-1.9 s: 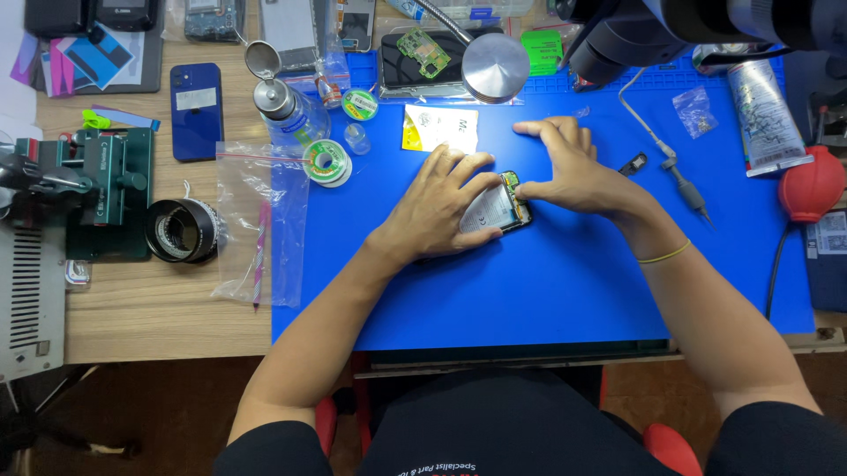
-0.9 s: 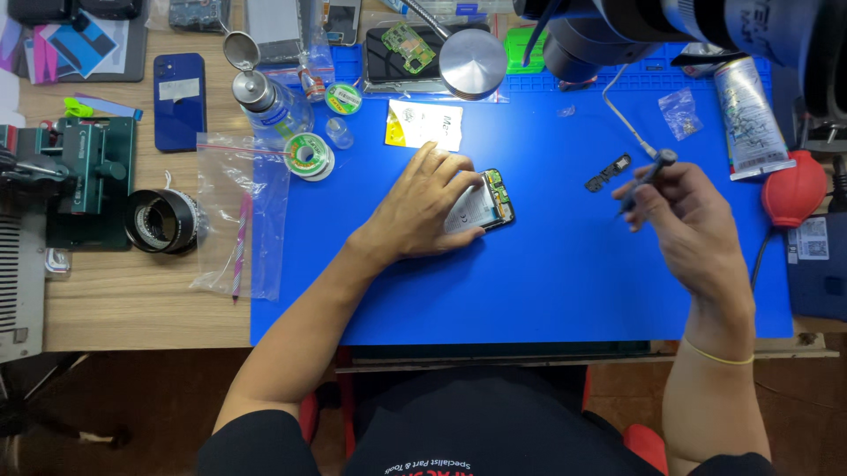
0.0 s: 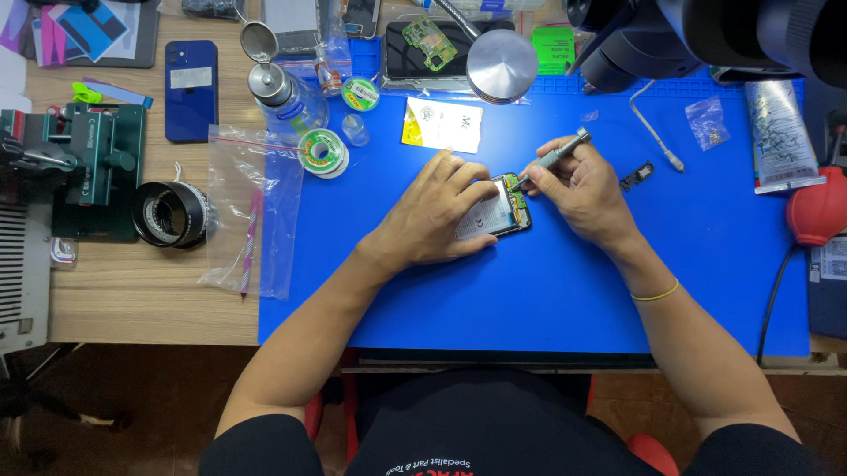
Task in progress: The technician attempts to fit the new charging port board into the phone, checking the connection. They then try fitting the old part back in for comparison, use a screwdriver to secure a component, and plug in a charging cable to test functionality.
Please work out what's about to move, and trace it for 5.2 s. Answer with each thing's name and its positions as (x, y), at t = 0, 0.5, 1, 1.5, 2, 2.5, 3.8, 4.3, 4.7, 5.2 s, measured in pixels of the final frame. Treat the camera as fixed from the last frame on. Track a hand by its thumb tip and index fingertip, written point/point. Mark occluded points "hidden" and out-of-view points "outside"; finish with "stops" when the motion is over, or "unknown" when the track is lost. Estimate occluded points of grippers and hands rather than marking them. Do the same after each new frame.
gray precision screwdriver: (555, 156) (558, 165) (561, 171) (558, 168) (559, 163) (554, 164) (562, 169) (586, 162) (667, 207) (695, 196)
left hand: (492, 238)/(494, 193) (493, 238)/(494, 194) (493, 238)/(493, 196) (492, 239)/(492, 196) (493, 238)/(493, 195) (492, 238)/(494, 193) (494, 238)/(509, 188) (494, 238)/(507, 196) (501, 240)/(516, 191) (500, 243)/(524, 200)
right hand: (531, 168)/(539, 152) (532, 176)/(541, 162) (531, 180)/(543, 169) (528, 178)/(542, 167) (531, 170)/(545, 160) (525, 168)/(539, 159) (535, 177)/(548, 168) (560, 161)/(561, 149) (644, 218)/(642, 196) (668, 190)/(681, 169)

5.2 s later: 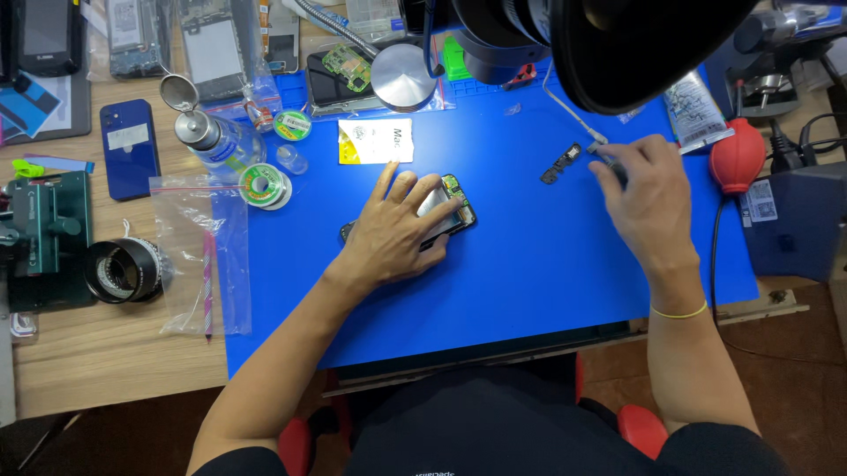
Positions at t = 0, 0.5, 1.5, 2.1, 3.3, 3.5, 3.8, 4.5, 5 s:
small black plastic speaker cover: (561, 163) (525, 183) (495, 184) (464, 190) (482, 182) stops
left hand: (448, 242)/(461, 198) (442, 237)/(458, 199) (444, 239)/(459, 200) (445, 242)/(443, 198) (454, 239)/(460, 198) (454, 242)/(461, 199) (449, 246)/(461, 200) (448, 232)/(452, 190) (446, 231)/(452, 190)
right hand: (593, 166)/(600, 144) (528, 179)/(535, 155) (498, 197)/(492, 190) (482, 211)/(477, 206) (488, 205)/(476, 181) (482, 207)/(477, 194) (475, 208)/(468, 206) (474, 207)/(461, 200) (490, 205)/(477, 180)

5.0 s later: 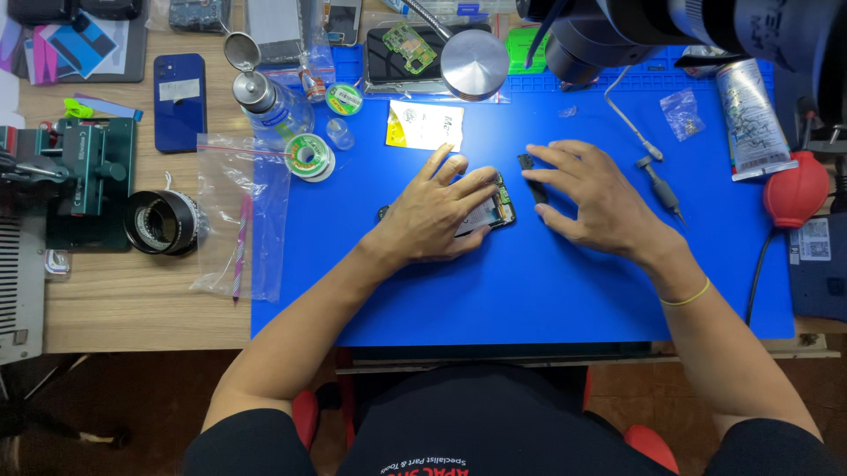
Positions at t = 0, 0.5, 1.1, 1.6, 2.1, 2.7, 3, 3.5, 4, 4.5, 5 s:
gray precision screwdriver: (662, 188) (662, 188) (662, 188) (662, 188) (662, 188) (662, 188) (662, 188) (662, 188) (652, 181) (642, 174) (541, 152)
small black plastic speaker cover: (533, 180) (510, 193) (499, 198) (527, 180) hidden hidden hidden hidden (532, 176) stops
left hand: (486, 226)/(499, 185) (484, 227)/(484, 181) (483, 229)/(476, 188) (484, 227)/(474, 192) (483, 226)/(469, 199) (482, 226)/(467, 201) (482, 226)/(468, 202) (481, 227)/(465, 203) (485, 235)/(469, 197) stops
right hand: (535, 205)/(526, 178) (510, 219)/(504, 176) (504, 221)/(498, 196) (528, 209)/(522, 179) (536, 117)/(517, 158) (525, 117)/(513, 156) (529, 113)/(518, 156) (521, 112)/(514, 152) (590, 162)/(581, 154) (639, 174)/(638, 171) (522, 153)/(529, 147)

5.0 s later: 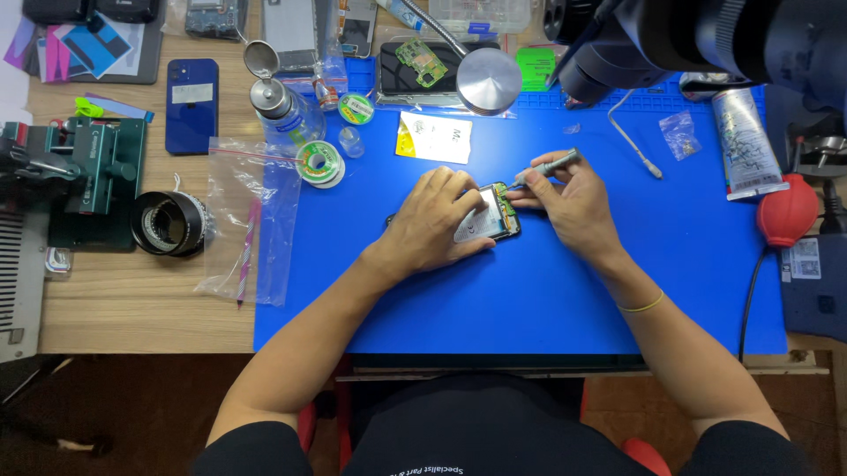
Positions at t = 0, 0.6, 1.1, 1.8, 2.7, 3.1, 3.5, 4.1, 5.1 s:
gray precision screwdriver: (547, 168) (547, 172) (547, 171) (544, 171) hidden hidden (619, 191) stops
small black plastic speaker cover: (537, 191) (537, 191) (537, 191) (537, 191) (537, 191) (533, 197) (507, 205) stops
left hand: (489, 240)/(476, 208) (494, 242)/(501, 203) (494, 243)/(502, 202) (489, 244)/(495, 188) stops
right hand: (529, 169)/(534, 163) (530, 170)/(536, 166) (530, 167)/(539, 162) (527, 168)/(534, 163) (575, 201)/(574, 171) (533, 221)/(525, 183) (516, 231)/(501, 178) (512, 233)/(502, 174) (510, 232)/(499, 209)

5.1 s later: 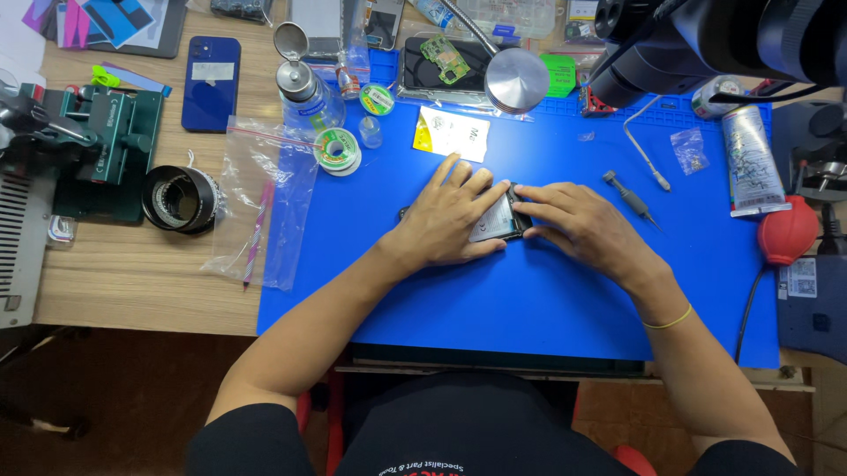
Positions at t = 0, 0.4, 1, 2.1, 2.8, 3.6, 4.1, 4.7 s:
small black plastic speaker cover: (520, 210) (519, 208) (520, 206) (511, 191) (539, 198) (521, 205) stops
left hand: (502, 245)/(506, 184) (502, 247)/(501, 187) (499, 200)/(498, 178) (488, 170)/(493, 175) (481, 170)/(474, 162) (502, 206)/(506, 185) stops
right hand: (524, 232)/(514, 209) (527, 229)/(516, 206) (533, 230)/(529, 217) (531, 217)/(525, 208) (544, 212)/(549, 207) (530, 230)/(532, 224) (526, 229)/(521, 222) (526, 234)/(526, 229)

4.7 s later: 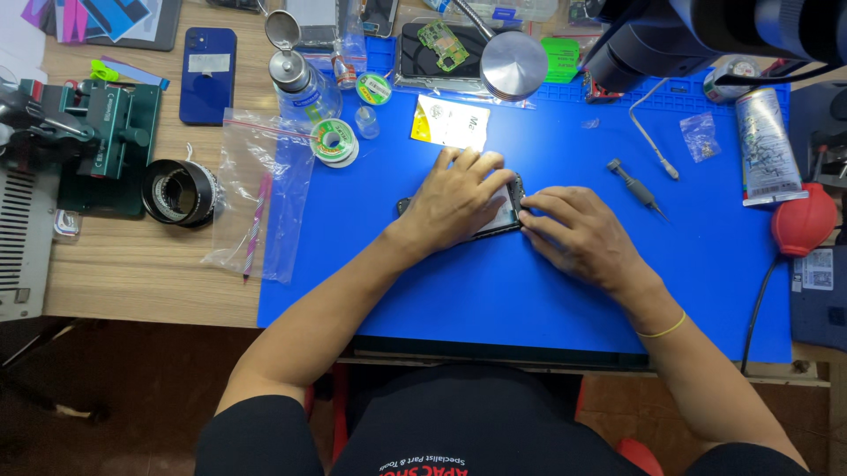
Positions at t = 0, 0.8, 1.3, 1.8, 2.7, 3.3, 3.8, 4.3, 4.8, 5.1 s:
opened black smartphone with exposed battery: (463, 214) (466, 212) (469, 210) (468, 211) (467, 220) (469, 268) (451, 313) (446, 337) (470, 263) (482, 234)
small black plastic speaker cover: (517, 198) (520, 199) (525, 199) (524, 201) hidden hidden hidden hidden (505, 316) (501, 290)
left hand: (501, 197)/(507, 179) (501, 203)/(507, 196) (497, 206)/(514, 199) (498, 205)/(515, 193) (436, 204)/(445, 179) (469, 389)/(488, 380) (456, 352)/(482, 350) (459, 354)/(468, 371) (470, 284)/(469, 248) (494, 235)/(495, 205)
right hand: (525, 225)/(524, 221) (524, 245)/(518, 219) (535, 245)/(528, 225) (528, 240)/(530, 220) (461, 230)/(469, 186) (468, 285)/(475, 235) (460, 346)/(468, 281) (454, 387)/(466, 306) (507, 264)/(493, 251) (532, 237)/(509, 237)

